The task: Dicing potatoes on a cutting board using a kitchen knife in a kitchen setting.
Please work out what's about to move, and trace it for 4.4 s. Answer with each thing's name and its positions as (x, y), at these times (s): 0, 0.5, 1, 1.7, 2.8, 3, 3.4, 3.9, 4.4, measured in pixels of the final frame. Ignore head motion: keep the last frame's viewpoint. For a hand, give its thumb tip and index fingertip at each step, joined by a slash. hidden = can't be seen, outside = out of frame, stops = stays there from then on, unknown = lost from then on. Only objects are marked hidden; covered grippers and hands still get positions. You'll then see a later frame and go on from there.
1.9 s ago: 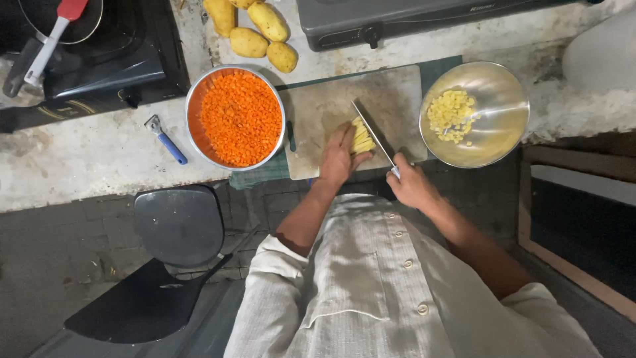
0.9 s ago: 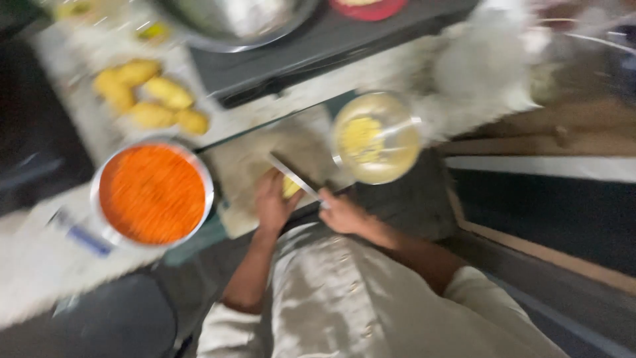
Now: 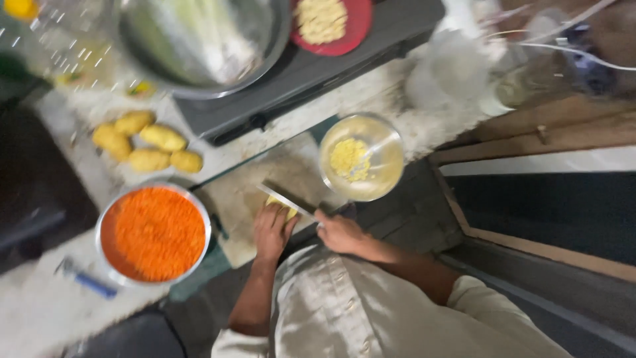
right hand: (320, 230)/(317, 219) (314, 224)/(320, 217) (317, 230)/(322, 224) (316, 228)/(320, 225) (311, 223)/(312, 209) (314, 227)/(316, 217) (315, 228)/(319, 221) (313, 226)/(318, 223) (310, 221)/(312, 215)

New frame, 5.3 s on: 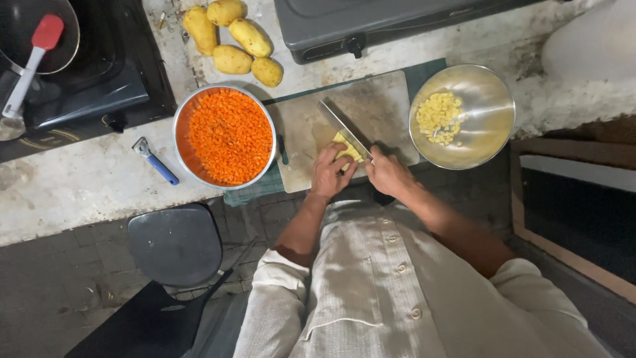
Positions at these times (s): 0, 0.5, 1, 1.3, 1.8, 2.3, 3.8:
steel cleaver knife: (347, 131) (352, 138) (351, 144) (349, 139) (341, 125) (345, 138) (339, 132)
right hand: (369, 162)/(373, 157) (375, 173)/(382, 166) (374, 177)/(379, 173) (372, 172)/(375, 170) (363, 157)/(367, 150) (369, 172)/(374, 164) (361, 162)/(365, 153)

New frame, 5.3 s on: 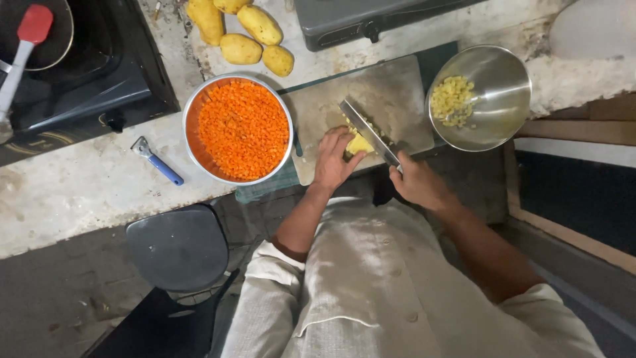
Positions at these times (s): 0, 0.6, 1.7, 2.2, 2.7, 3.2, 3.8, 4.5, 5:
steel cleaver knife: (371, 134) (369, 136) (350, 118) (360, 124) (362, 136) (353, 132) (349, 117) (355, 136) (347, 131)
right hand: (393, 169)/(402, 170) (394, 171)/(397, 158) (377, 147)/(378, 139) (387, 155)/(391, 151) (388, 172)/(392, 169) (381, 166)/(384, 162) (377, 154)/(377, 140) (384, 168)/(385, 160) (373, 161)/(377, 154)

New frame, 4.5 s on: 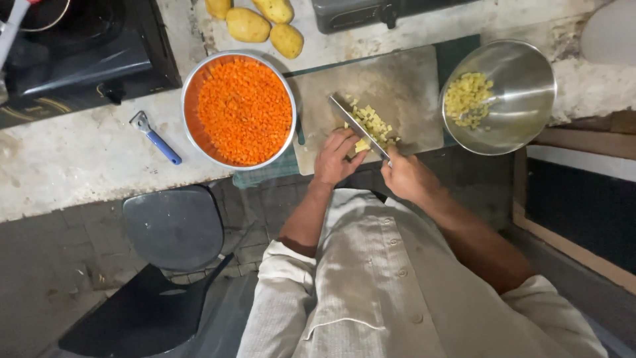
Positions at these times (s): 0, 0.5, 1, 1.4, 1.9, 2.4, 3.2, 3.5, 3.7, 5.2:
steel cleaver knife: (360, 128) (352, 122) (353, 115) (359, 128) (359, 128) (350, 127) (346, 118) (351, 119) stops
bunch of cut potato pieces: (369, 129) (366, 116) (371, 124) (373, 132) (374, 130) (369, 125) (366, 126) stops
right hand: (387, 165)/(389, 156) (377, 157)/(381, 149) (380, 152)/(382, 140) (385, 164)/(389, 156) (384, 164)/(387, 160) (378, 160)/(381, 157) (373, 152)/(375, 141) (382, 155)/(383, 146) (379, 162)/(383, 153) (376, 160)/(382, 153)

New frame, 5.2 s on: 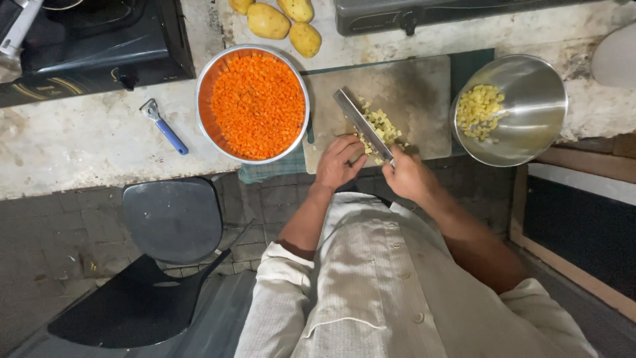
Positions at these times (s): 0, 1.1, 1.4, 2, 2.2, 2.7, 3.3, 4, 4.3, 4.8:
steel cleaver knife: (364, 125) (354, 117) (363, 122) (382, 123) (431, 123) (563, 180) (504, 153) (430, 157) (419, 147) (396, 128)
bunch of cut potato pieces: (378, 131) (378, 123) (377, 130) (392, 127) (417, 132) (431, 143) (431, 143) (397, 136) (406, 139) (399, 129)
left hand: (369, 155)/(365, 146) (367, 147)/(366, 144) (361, 148)/(361, 140) (436, 191)/(445, 145) (479, 212)/(503, 159) (546, 194)/(579, 141) (424, 127)/(414, 83) (395, 167)/(371, 97) (409, 159)/(394, 100) (405, 135)/(397, 106)
right hand: (386, 164)/(391, 157) (380, 152)/(384, 146) (400, 164)/(401, 147) (418, 180)/(431, 181) (457, 196)/(476, 196) (571, 232)/(577, 234) (515, 218)/(527, 204) (440, 196)/(434, 192) (424, 187)/(417, 182) (394, 170)/(390, 165)

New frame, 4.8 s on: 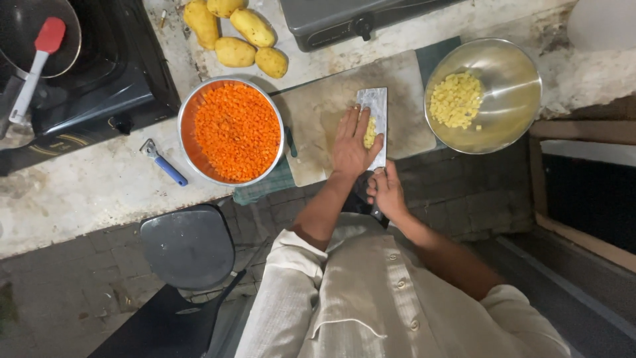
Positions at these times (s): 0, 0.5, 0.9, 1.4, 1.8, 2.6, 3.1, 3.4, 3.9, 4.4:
steel cleaver knife: (373, 130) (362, 127) (428, 106) (475, 180) (601, 169) (421, 142) (385, 116) (382, 109) (381, 118) (421, 101)
bunch of cut potato pieces: (369, 132) (366, 129) (438, 108) (507, 98) hidden hidden hidden hidden hidden hidden
whole oblong yellow potato: (252, 28) (252, 28) (252, 28) (252, 28) (252, 28) (252, 28) (265, 33) (250, 19) (360, 137) (355, 141)
left hand: (382, 135)/(369, 109) (372, 131)/(364, 111) (440, 111)/(434, 84) (513, 60)/(497, 61) (488, 109)/(500, 84) (252, 43)/(259, 28) (260, 26)/(265, 27) (240, 29)/outside (352, 150)/(360, 125) (367, 157)/(359, 129)
right hand: (378, 171)/(373, 168) (366, 169)/(362, 169) (415, 165)/(412, 163) (470, 236)/(469, 240) (545, 231)/(558, 226) (430, 197)/(432, 189) (397, 171)/(399, 166) (399, 157)/(399, 153) (415, 155)/(415, 143) (449, 143)/(451, 129)

